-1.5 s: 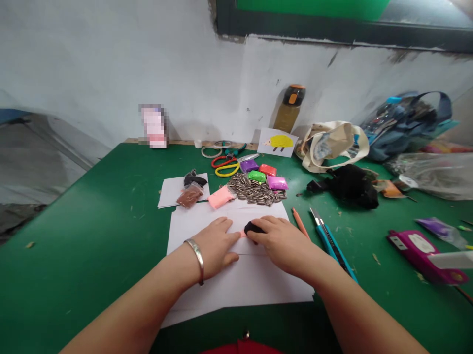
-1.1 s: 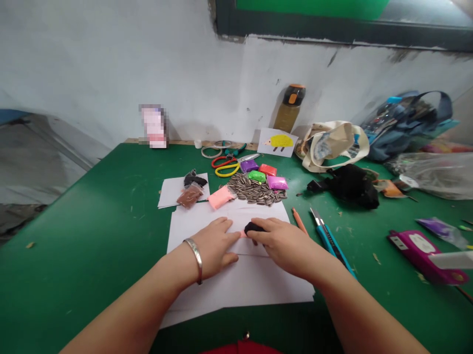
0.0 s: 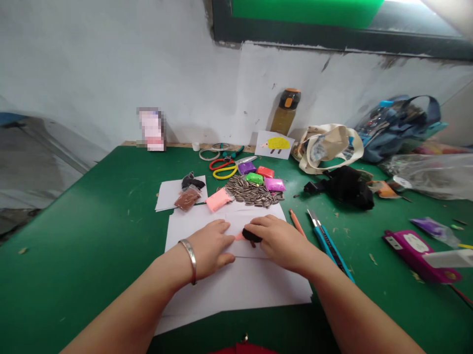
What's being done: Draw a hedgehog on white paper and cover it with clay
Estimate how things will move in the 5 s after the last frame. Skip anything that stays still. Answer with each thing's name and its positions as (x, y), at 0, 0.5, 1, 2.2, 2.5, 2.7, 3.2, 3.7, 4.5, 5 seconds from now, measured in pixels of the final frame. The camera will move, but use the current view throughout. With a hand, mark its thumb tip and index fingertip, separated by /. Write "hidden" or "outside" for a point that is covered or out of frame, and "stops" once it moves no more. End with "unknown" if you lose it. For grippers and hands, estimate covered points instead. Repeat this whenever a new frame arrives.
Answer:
left hand: (234, 258)/(232, 249) (230, 253)/(228, 246) (232, 256)/(229, 249) (229, 248)/(225, 250) stops
right hand: (265, 238)/(247, 237) (276, 227)/(261, 223) (281, 230)/(275, 242) (235, 240)/(232, 242) (234, 240)/(235, 242) (234, 240)/(236, 242) (241, 238)/(234, 237) (244, 241)/(238, 242) (244, 242)/(235, 242) (248, 241)/(236, 241)

